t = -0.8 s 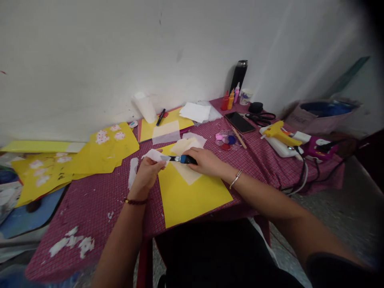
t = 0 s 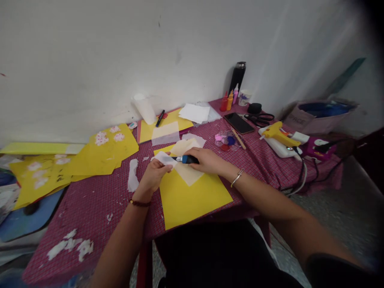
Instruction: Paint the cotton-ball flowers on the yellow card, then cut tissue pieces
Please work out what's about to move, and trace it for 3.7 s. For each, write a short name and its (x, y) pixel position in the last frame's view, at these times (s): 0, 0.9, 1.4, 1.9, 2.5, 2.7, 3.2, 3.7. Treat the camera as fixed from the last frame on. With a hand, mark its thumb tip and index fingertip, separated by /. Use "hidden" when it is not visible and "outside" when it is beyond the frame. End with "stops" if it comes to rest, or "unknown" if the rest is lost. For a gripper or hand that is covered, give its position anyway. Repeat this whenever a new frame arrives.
left hand: (174, 166)/(172, 155) (177, 165)/(175, 172) (172, 162)/(172, 156) unknown

